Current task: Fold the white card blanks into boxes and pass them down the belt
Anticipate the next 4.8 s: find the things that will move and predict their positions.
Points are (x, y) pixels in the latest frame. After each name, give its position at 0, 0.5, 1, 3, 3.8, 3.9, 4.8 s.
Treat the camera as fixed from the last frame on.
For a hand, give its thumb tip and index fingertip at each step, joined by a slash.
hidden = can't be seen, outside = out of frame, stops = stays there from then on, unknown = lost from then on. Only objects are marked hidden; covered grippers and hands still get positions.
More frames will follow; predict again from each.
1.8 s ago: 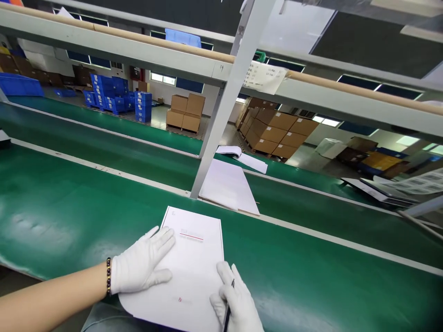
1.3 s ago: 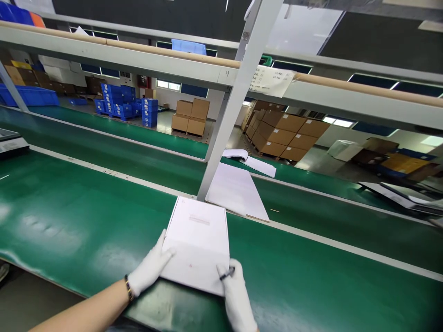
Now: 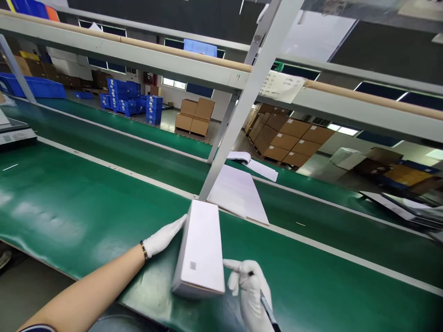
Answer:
white cardboard box: (201, 249) (209, 261) (210, 266) outside stops
black marker pen: (267, 308) (265, 223) (260, 221) (233, 215) (221, 238) (209, 244) (207, 244)
small white foam sheet: hidden hidden hidden hidden (228, 210) (215, 209) (205, 206)
left hand: (184, 223)/(190, 221) (201, 225)/(205, 246) (201, 220)/(208, 237) (196, 218)/(204, 232) (196, 216)/(203, 229) (196, 216)/(204, 229) (202, 221)/(209, 230)
right hand: (255, 273)/(243, 273) (241, 213)/(244, 228) (237, 216)/(250, 233) (231, 211)/(236, 204) (217, 225)/(217, 224) (206, 228)/(207, 228) (205, 231)/(207, 229)

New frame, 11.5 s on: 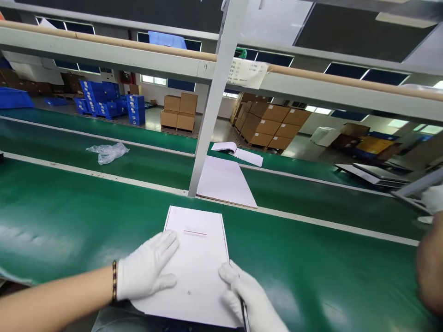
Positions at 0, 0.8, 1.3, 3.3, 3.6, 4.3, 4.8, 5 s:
white cardboard box: (192, 266) (191, 236) (190, 226) (201, 256) (202, 258) (203, 257) (221, 250) (297, 262)
black marker pen: (244, 314) (223, 269) (214, 252) (244, 216) (242, 217) (265, 231) (169, 274) (248, 261)
left hand: (177, 281)/(183, 246) (171, 245)/(157, 224) (166, 229)/(160, 217) (180, 219)/(186, 231) (180, 218)/(186, 229) (181, 219)/(186, 228) (177, 215)/(185, 224) (176, 217)/(184, 225)

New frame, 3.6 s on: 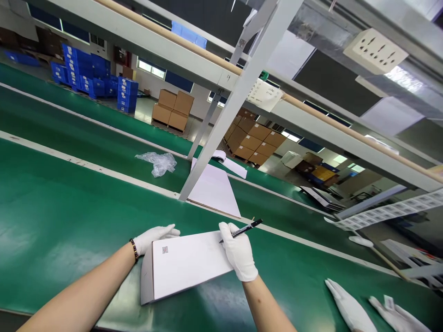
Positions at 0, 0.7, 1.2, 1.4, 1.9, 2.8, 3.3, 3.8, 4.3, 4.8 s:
white cardboard box: (188, 264) (189, 264) (210, 258) (273, 271) hidden hidden hidden hidden (414, 328) (414, 328)
black marker pen: (243, 230) (267, 247) (166, 288) (240, 272) (219, 259) (206, 239) (206, 240) (207, 238) (205, 237) (219, 231)
clear plastic bag: (158, 163) (158, 163) (158, 163) (158, 163) (158, 163) (158, 163) (208, 163) (237, 164) (257, 205) (257, 205)
left hand: (177, 224)/(179, 234) (176, 225)/(178, 233) (172, 220)/(177, 229) (171, 221)/(176, 230) (178, 231)/(179, 238) (183, 176)/(172, 162) unknown
right hand: (221, 222)/(230, 239) (232, 225)/(229, 229) (174, 270)/(168, 258) (247, 257)/(240, 239) (211, 238)/(207, 243) (206, 225)/(203, 228) (206, 226)/(203, 230) (207, 224)/(204, 229) (207, 225)/(204, 228) (221, 225)/(220, 229)

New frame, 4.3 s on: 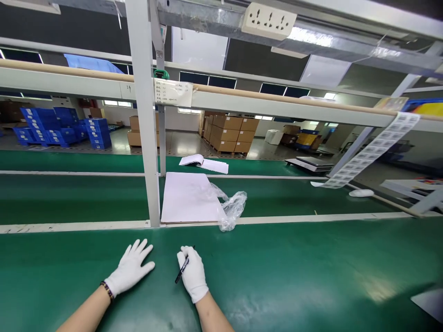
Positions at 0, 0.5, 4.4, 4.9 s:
black marker pen: (182, 269) (202, 253) hidden hidden
left hand: (152, 262)/(151, 246) (176, 283)/(178, 268) unknown
right hand: (181, 253)/(180, 258) (201, 244)/(202, 249) unknown

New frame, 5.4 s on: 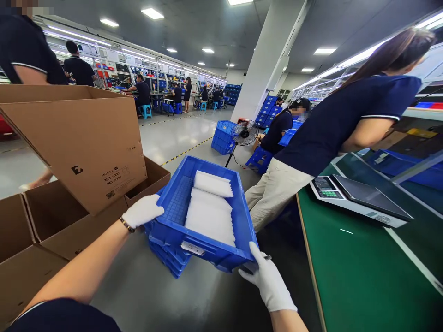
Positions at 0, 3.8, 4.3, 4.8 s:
black marker pen: (267, 258) (209, 260) hidden hidden
blue plastic crate with foam sheets: (206, 214) outside stops
right hand: (250, 244)/(247, 246) (197, 256)/(204, 250) unknown

